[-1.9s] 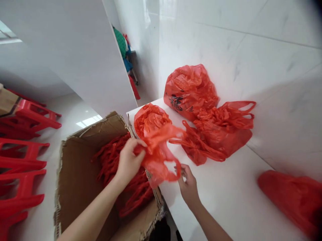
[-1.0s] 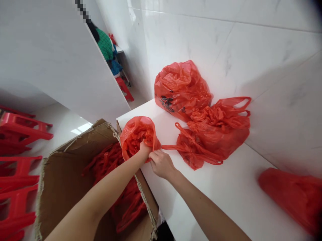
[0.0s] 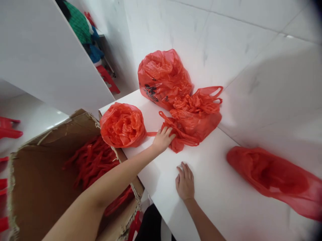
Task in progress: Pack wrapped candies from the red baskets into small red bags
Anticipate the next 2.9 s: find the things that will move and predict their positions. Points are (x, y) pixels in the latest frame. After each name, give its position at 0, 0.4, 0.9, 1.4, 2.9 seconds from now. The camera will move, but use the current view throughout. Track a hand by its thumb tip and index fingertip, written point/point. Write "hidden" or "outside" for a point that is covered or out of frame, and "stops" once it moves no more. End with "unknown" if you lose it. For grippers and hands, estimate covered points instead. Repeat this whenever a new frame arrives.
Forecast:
small red plastic bag: (178, 138) (165, 177) (83, 201) hidden (120, 194)
left hand: (170, 138)/(175, 136) (155, 173)/(158, 171) (85, 206)/(89, 202) unknown

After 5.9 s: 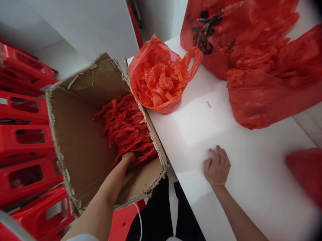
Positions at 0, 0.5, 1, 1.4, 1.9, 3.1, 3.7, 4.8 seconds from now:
right hand: (210, 158)/(210, 149) (209, 157)/(209, 148) (200, 227)/(195, 217) outside outside outside unknown

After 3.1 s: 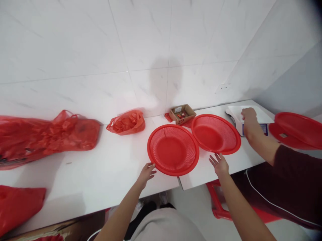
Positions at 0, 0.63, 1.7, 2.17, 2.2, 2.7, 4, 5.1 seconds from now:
small red bag of candies: outside outside outside hidden hidden hidden (121, 177) (129, 168)
red perforated basket: (173, 150) (179, 148) stops
left hand: (156, 163)/(155, 165) (152, 179)/(150, 171) outside unknown
right hand: (218, 154)/(217, 154) (205, 154)/(206, 151) (120, 133)/(123, 131) (107, 145)/(111, 139) (106, 146)/(111, 141) (105, 151)/(111, 149) (130, 158)/(131, 161) (139, 152)/(139, 154)

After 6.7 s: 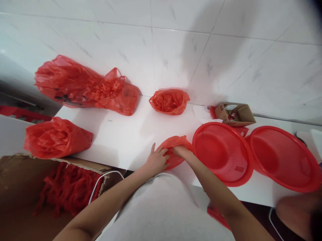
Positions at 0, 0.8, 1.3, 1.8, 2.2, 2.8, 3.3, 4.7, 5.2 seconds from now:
small red bag of candies: (174, 151) (168, 150) (168, 149) (169, 151) (169, 151) (169, 151) (169, 151) (166, 147) (167, 147)
left hand: (167, 162)/(169, 158) (154, 156)/(158, 154) (150, 150)/(157, 149) (171, 152)/(172, 149) (171, 150)/(172, 152) (175, 154)/(173, 157) (172, 154)/(170, 161) (160, 158)/(161, 156) (166, 154)/(166, 151)

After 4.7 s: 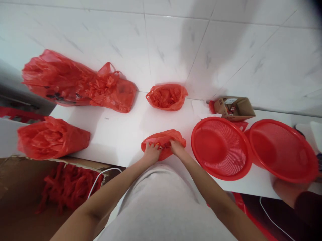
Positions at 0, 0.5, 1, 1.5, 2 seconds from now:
left hand: (158, 155)/(160, 153) (165, 151)/(165, 148) (166, 150)/(167, 154) (166, 146)/(166, 150) (171, 152)/(173, 151)
right hand: (169, 143)/(169, 145) (168, 142)/(170, 145) (173, 140)/(170, 139) (174, 141)/(169, 142) (176, 141)/(176, 143)

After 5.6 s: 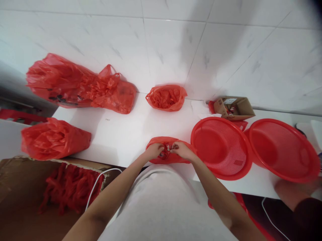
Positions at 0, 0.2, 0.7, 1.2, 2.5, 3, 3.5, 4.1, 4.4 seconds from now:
right hand: (170, 149)/(173, 149) (168, 152)/(170, 151) (170, 148)/(170, 156) (173, 148)/(173, 157) (174, 145)/(176, 156) unknown

